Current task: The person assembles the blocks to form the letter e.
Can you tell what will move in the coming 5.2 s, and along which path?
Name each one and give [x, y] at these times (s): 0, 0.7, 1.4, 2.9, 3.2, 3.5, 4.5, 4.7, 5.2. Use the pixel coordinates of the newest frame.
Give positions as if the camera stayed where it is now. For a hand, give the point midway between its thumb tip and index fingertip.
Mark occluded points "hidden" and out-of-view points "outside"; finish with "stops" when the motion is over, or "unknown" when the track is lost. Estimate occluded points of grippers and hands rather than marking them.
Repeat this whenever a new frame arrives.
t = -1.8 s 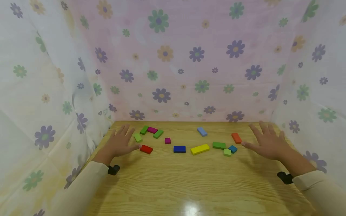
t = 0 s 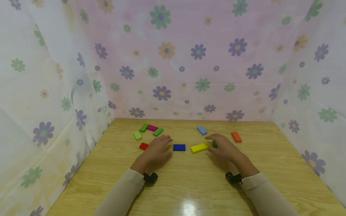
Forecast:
dark blue block: [180, 147] [179, 147] [180, 149] [179, 160] [180, 163] stops
long yellow block: [199, 148] [200, 148] [198, 149] [196, 160] [197, 163] stops
left hand: [175, 147] [181, 148] [182, 151] [180, 162] [181, 165] stops
right hand: [210, 144] [205, 147] [205, 151] [204, 161] [204, 164] [203, 166] [203, 167] [203, 167] [205, 160]

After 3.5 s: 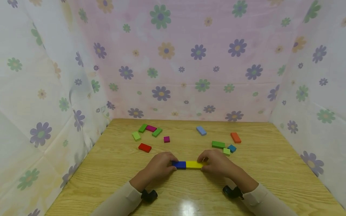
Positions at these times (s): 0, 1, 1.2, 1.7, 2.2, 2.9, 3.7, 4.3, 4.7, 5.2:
right hand: [203, 166] [203, 168] [203, 168] [205, 160] [215, 148] [226, 141] [227, 145] [225, 146] [225, 147] [225, 149]

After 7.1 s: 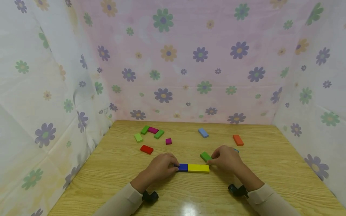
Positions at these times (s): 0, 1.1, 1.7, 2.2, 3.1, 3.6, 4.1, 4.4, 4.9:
right hand: [213, 163] [212, 164] [212, 164] [212, 164] [212, 157] [223, 148] [231, 141] [234, 138] [239, 137]

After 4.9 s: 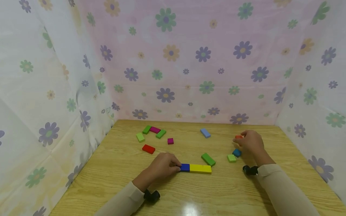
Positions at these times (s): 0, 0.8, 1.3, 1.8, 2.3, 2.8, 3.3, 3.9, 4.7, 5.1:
orange block: [239, 138] [240, 140] [238, 139] [237, 139] [232, 136] [224, 136] [216, 137] [207, 140] [198, 147] [197, 149]
right hand: [242, 138] [244, 143] [243, 141] [242, 139] [236, 137] [227, 137] [219, 138] [211, 141] [202, 147] [201, 149]

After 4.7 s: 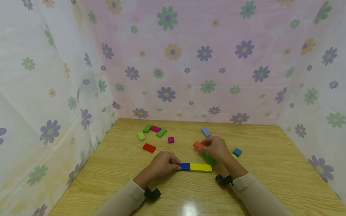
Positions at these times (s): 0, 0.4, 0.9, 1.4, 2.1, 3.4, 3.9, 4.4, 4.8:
right hand: [203, 146] [202, 148] [201, 150] [200, 150] [200, 151] [203, 154] [203, 155] [203, 152] [206, 144]

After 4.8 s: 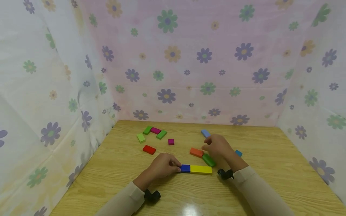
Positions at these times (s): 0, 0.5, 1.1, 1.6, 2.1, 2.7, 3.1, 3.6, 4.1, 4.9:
light blue block: [205, 133] [205, 133] [205, 133] [205, 133] [205, 133] [200, 131] [198, 129] [193, 133] [186, 140] [182, 147]
right hand: [206, 145] [210, 138] [211, 135] [211, 138] [212, 140] [207, 133] [205, 132] [201, 135] [193, 142] [189, 148]

